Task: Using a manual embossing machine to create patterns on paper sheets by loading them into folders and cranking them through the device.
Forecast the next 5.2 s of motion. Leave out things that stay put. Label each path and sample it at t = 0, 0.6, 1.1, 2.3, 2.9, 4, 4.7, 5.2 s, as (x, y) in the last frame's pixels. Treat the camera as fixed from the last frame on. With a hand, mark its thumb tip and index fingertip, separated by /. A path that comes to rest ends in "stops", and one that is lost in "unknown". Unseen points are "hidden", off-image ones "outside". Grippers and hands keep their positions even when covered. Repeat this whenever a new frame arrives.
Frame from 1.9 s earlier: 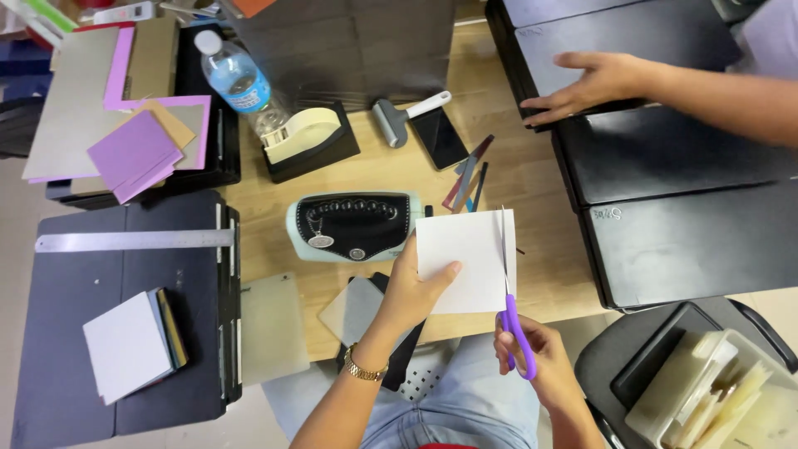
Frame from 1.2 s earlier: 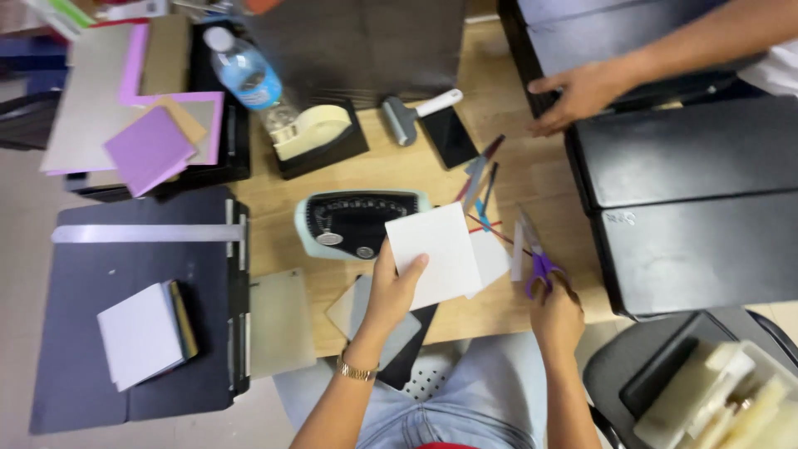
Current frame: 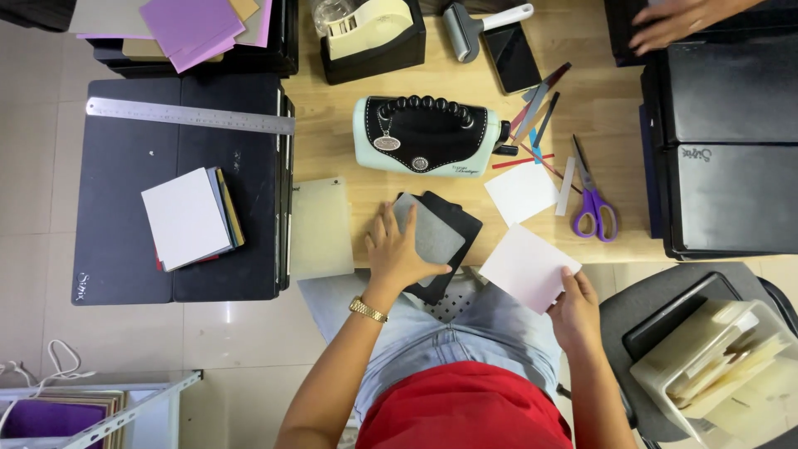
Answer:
white paper square: (529, 267) (469, 251) (472, 252) (473, 240) (476, 241) (476, 243) (470, 244) (455, 265)
translucent embossing folder: (426, 234) (411, 249) (418, 256) (494, 243) (499, 245) (500, 249) (491, 247) (461, 267)
left hand: (453, 271)/(411, 207) (373, 247)/(402, 224) (379, 234)/(431, 232) (440, 227)/(459, 221) (444, 228)/(464, 234) (442, 233)/(461, 249) (435, 234)/(443, 253) (413, 251)/(418, 276)
right hand: (563, 271)/(559, 261) (479, 245)/(492, 237) (488, 245)/(498, 237) (470, 275)/(479, 240) (467, 274)/(477, 237) (468, 279)/(478, 240) (473, 296)/(496, 227) (493, 249)/(486, 213)

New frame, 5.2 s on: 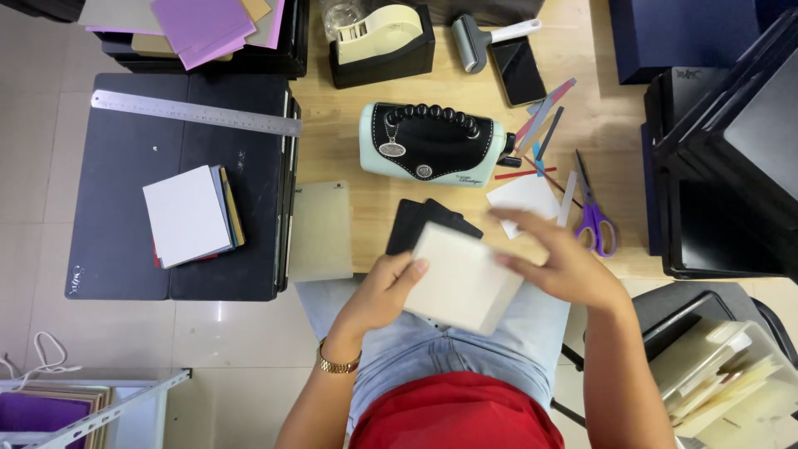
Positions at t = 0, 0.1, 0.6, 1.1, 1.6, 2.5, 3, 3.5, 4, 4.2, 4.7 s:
white paper square: (458, 276) (452, 290) (541, 264) (482, 258) (454, 272) hidden hidden hidden hidden hidden hidden
translucent embossing folder: (463, 278) (456, 293) (540, 269) (479, 262) (454, 275) hidden hidden hidden hidden hidden hidden
black cutting plate: (409, 229) (409, 229) (409, 229) (400, 252) (418, 262) (430, 255) (424, 241) (418, 232) (418, 229) (417, 220) (420, 212)
black cutting plate: (449, 221) (449, 221) (449, 221) (449, 221) (452, 237) (431, 246) (421, 235) hidden hidden hidden hidden
left hand: (416, 260)/(420, 285) (416, 273)/(422, 294) (465, 290)/(416, 229) (429, 283)/(367, 231) (450, 300)/(393, 243) (424, 259)/(395, 244) (413, 245)/(395, 240) (413, 255)/(383, 237) (413, 245)/(382, 223) (413, 233)/(383, 212) (411, 220)/(382, 196)
right hand: (497, 262)/(491, 226) (482, 279)/(468, 264) (558, 284)/(560, 271) (493, 281)/(494, 272) (448, 291)/(454, 283) (445, 265)/(454, 226) (436, 246)/(443, 238) (433, 259)/(441, 236) (425, 254)/(435, 232) (424, 242)/(435, 221) (426, 227)/(441, 205)

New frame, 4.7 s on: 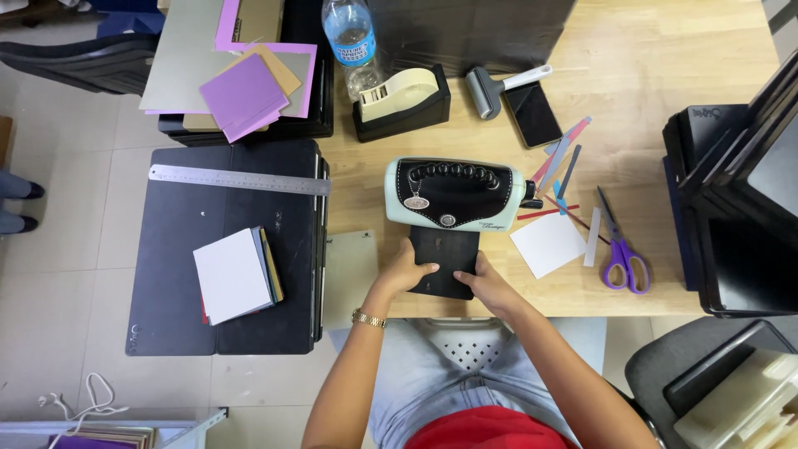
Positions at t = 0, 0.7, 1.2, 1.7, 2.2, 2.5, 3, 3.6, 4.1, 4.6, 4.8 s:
mint and black embossing machine: (454, 195) (454, 195) (454, 195) (453, 188) (454, 217) (450, 215) (453, 221) (453, 216) (456, 216) (454, 214) (462, 215)
left hand: (435, 265)/(405, 241) (441, 256)/(407, 243) (441, 264)/(446, 259) (442, 251)/(446, 249) (446, 263)/(449, 265) (443, 265)/(446, 270) (489, 209)/(479, 192) (491, 182)/(482, 198) (489, 185)/(478, 208) (491, 186)/(482, 200) (492, 187)/(485, 205)
right hand: (450, 271)/(464, 248) (451, 267)/(457, 245) (505, 225)/(529, 211) (455, 177)/(456, 159) (454, 201)/(457, 196) (455, 214)/(459, 179) (522, 261)/(525, 232) (529, 176)/(525, 192) (583, 170)/(573, 200) (565, 185)/(560, 159) (563, 175)/(566, 162)

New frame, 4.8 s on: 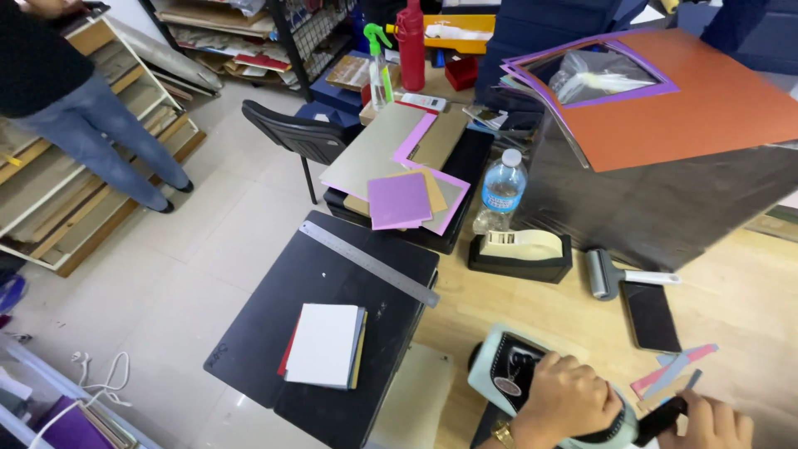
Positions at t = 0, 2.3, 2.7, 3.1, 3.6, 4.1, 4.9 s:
left hand: (605, 383)/(588, 397) (600, 378)/(592, 393) (606, 379)/(592, 390) (603, 378)/(589, 388) (604, 377)/(593, 387) (600, 373)/(589, 385) (596, 370)/(584, 384)

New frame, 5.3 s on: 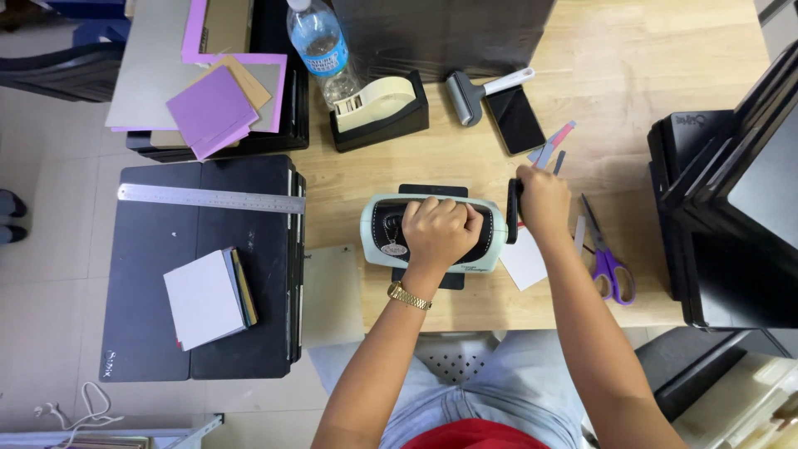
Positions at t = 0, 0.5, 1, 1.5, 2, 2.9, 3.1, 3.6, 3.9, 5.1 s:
left hand: (463, 206)/(458, 224) (463, 204)/(459, 220) (464, 205)/(461, 223) (461, 205)/(458, 221) (462, 203)/(459, 219) (464, 203)/(460, 220) (465, 204)/(460, 219) (463, 212)/(457, 222) (462, 214)/(457, 224) (460, 225)/(455, 234)
right hand: (527, 187)/(519, 185) (530, 266)/(530, 254) (506, 233)/(513, 226) (528, 184)/(518, 173) (542, 259)/(529, 238) (543, 254)/(534, 241) (533, 187)/(525, 169) (539, 226)/(539, 215) (504, 288)/(506, 286) (527, 271)/(526, 261)

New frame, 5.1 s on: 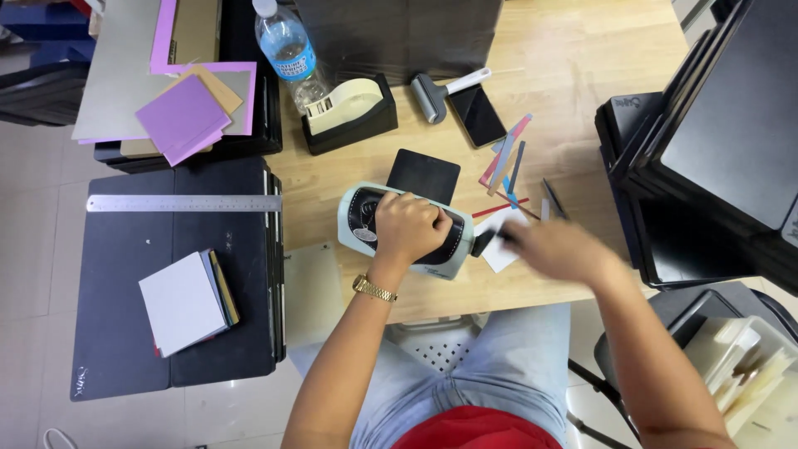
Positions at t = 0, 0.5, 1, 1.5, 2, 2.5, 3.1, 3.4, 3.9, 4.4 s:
black cutting plate: (424, 177) (424, 177) (424, 177) (424, 177) (424, 177) (424, 177) (438, 164) (531, 171) (489, 310) (463, 313)
mint and black embossing machine: (405, 231) (407, 234) (406, 236) (408, 235) (406, 235) (408, 236) (404, 237) (407, 237) (409, 191) (404, 195)
left hand: (438, 212)/(434, 221) (438, 214)/(434, 223) (440, 218)/(434, 226) (436, 217)/(430, 233) (439, 217)/(432, 228) (439, 217)/(433, 230) (436, 229)/(428, 243) (438, 214)/(432, 229) (449, 158)/(437, 149) (423, 289)/(459, 282)
right hand: (503, 252)/(502, 245) (503, 226)/(507, 217) (480, 270)/(482, 264) (471, 317)/(487, 312) (476, 313)/(483, 313) (483, 263)/(483, 254) (453, 159)/(462, 150) (549, 178)/(557, 152) (506, 301)/(504, 284) (476, 290)/(483, 261)

